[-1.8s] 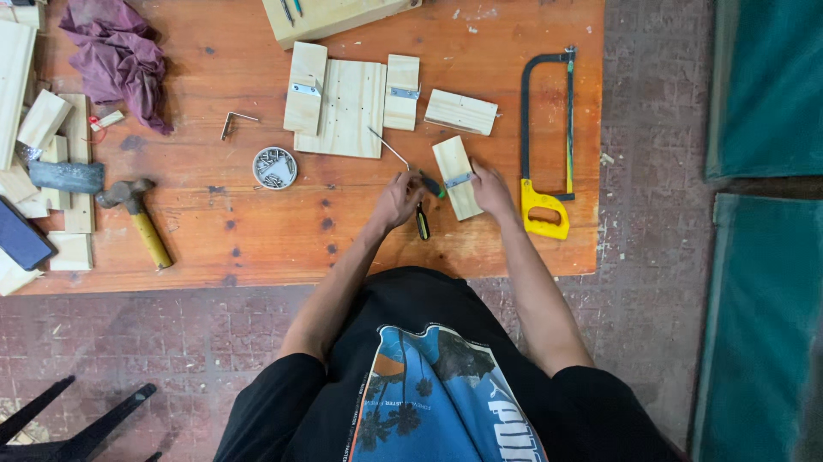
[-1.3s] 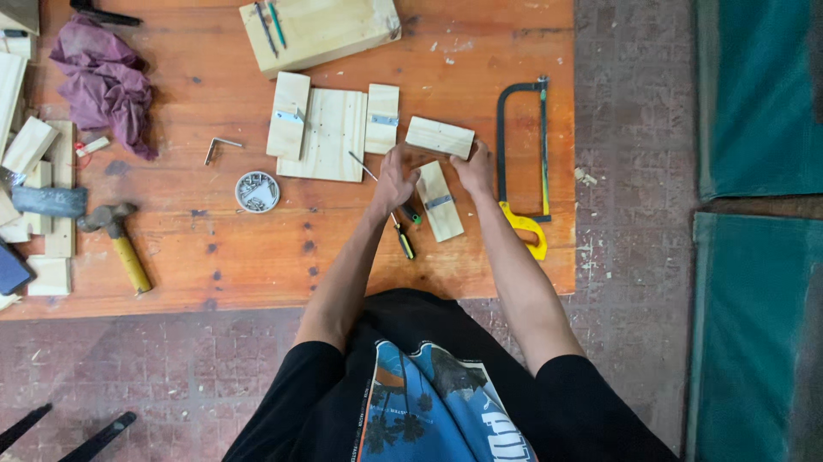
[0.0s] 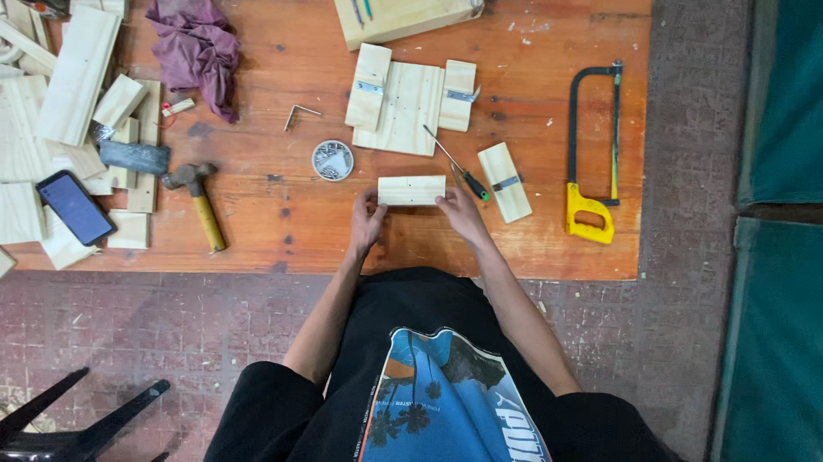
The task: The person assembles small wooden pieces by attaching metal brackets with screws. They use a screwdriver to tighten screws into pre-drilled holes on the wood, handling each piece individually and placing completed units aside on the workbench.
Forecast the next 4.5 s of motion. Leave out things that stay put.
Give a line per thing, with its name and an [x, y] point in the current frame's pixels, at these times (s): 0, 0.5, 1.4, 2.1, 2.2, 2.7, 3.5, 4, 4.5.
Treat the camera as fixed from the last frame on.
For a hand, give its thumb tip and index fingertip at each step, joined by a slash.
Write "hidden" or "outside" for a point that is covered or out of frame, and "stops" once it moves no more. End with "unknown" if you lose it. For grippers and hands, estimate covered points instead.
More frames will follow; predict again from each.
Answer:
small pale wooden block with pre-drilled holes: [411, 191] [396, 195] [392, 189] stops
metal L-shaped bracket: [298, 112] [298, 112] [299, 115] [399, 195] stops
left hand: [384, 203]/[378, 190] [320, 159]/[322, 157] [293, 131]/[297, 133] [398, 209]/[394, 209] [397, 209]/[391, 209] [396, 208]/[388, 208] [395, 208]/[389, 207] [396, 209]/[388, 207] [344, 162]/[340, 156]
right hand: [435, 198]/[445, 189] [422, 201]/[430, 193] [399, 198]/[397, 195] [399, 185]/[396, 177] [399, 186]/[396, 179] [401, 189]/[401, 175] [401, 183]/[401, 177] [403, 191]/[406, 173] [418, 206]/[423, 199]

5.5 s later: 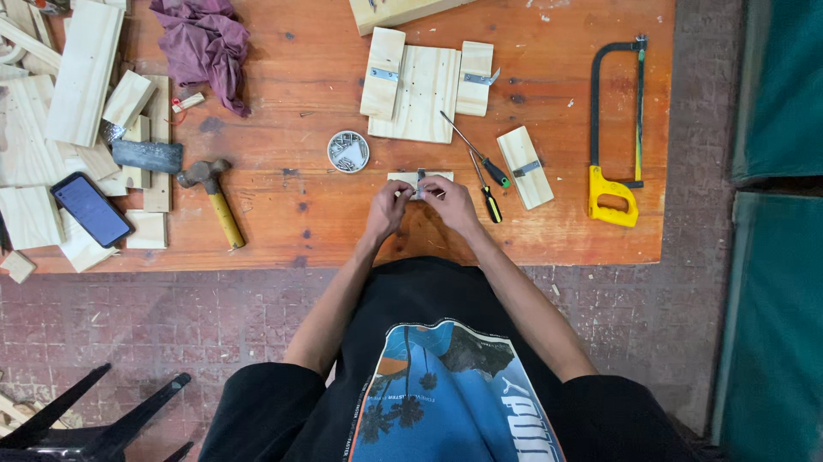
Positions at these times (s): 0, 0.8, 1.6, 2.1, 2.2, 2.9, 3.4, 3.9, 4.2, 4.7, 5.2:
yellow and black screwdriver: [489, 196] [489, 196] [489, 196] [489, 196] [489, 196] [482, 182] [438, 186] [432, 185] [432, 187] [421, 189] [417, 183]
left hand: [408, 190]/[411, 190] [413, 200]/[415, 194] [415, 201]/[415, 195] [416, 200]/[417, 192] [417, 199]/[417, 192] [416, 197]/[421, 193] [417, 197]/[421, 192] [418, 196]/[421, 192] [414, 200]/[415, 185] [434, 194]/[424, 179] [423, 198]/[425, 181]
right hand: [421, 194]/[418, 180] [424, 193]/[423, 189] [420, 195]/[424, 194] [418, 191]/[427, 194] [431, 189]/[439, 192] [485, 190]/[491, 179] [437, 190]/[435, 176] [429, 191]/[429, 172] [430, 195]/[437, 183] [423, 185]/[444, 189] [417, 192]/[429, 186]

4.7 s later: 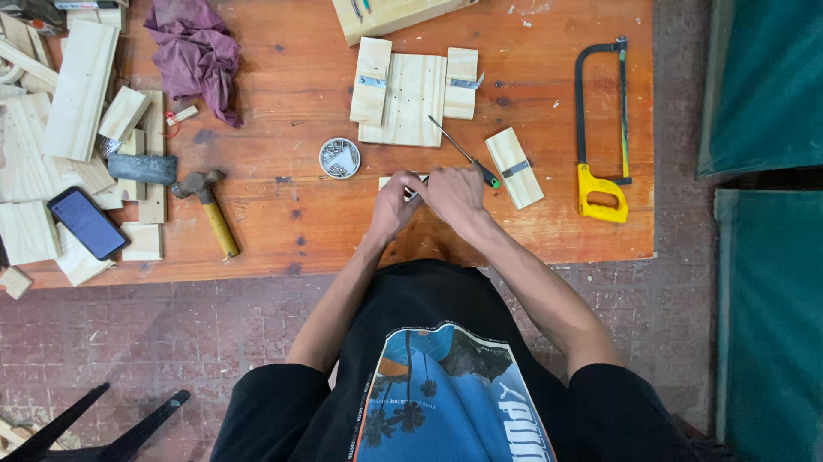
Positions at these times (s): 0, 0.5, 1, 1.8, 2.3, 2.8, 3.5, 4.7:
left hand: [428, 196]/[417, 182] [417, 201]/[418, 184] [412, 195]/[416, 185] [417, 198]/[417, 189] [413, 198]/[412, 183] [419, 183]/[416, 175] [424, 182]/[425, 172] [404, 202]/[393, 174]
right hand: [416, 187]/[437, 191] [410, 194]/[422, 188] [415, 197]/[408, 181] [412, 192]/[419, 192] [410, 198]/[413, 185] [407, 197]/[414, 180] [411, 197]/[420, 184] [419, 195]/[418, 194]

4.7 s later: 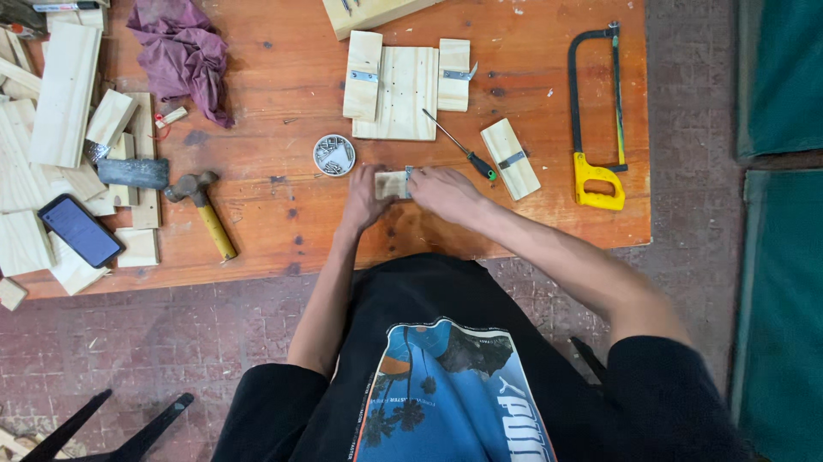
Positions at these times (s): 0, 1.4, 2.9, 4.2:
yellow and black screwdriver: hidden hidden [425, 198] [442, 194]
left hand: [401, 198]/[388, 171] [397, 207]/[394, 173] [407, 204]/[406, 169] [407, 188]/[399, 179]
right hand: [417, 192]/[415, 191] [407, 198]/[412, 206] [423, 198]/[431, 210] [448, 199]/[457, 204]

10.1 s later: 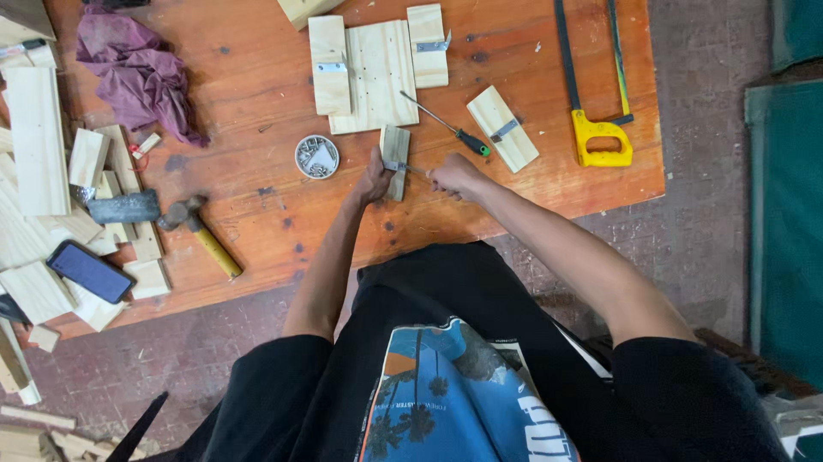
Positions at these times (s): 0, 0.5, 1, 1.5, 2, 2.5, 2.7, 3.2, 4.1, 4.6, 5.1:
yellow and black screwdriver: [430, 175] [429, 175] [421, 173] [428, 173] [419, 168] [432, 176] [438, 176] [462, 179] [459, 172] [447, 159] [468, 179]
left hand: [394, 165]/[387, 156] [396, 163]/[388, 154] [395, 163]/[387, 154] [395, 164]/[388, 154] [393, 163]/[387, 148] [395, 164]/[389, 154] [395, 163]/[387, 154] [404, 165]/[386, 150] [381, 171]/[379, 152] [348, 168]/[348, 156] [315, 167]/[315, 161]
right hand: [431, 177]/[434, 188] [438, 180]/[444, 179] [433, 178]/[438, 182] [429, 176]/[442, 186] [428, 177]/[437, 185] [431, 173]/[434, 190] [436, 184]/[449, 190] [459, 191]/[468, 192] [465, 186]/[471, 176] [447, 183]/[452, 174] [418, 197]/[422, 192]

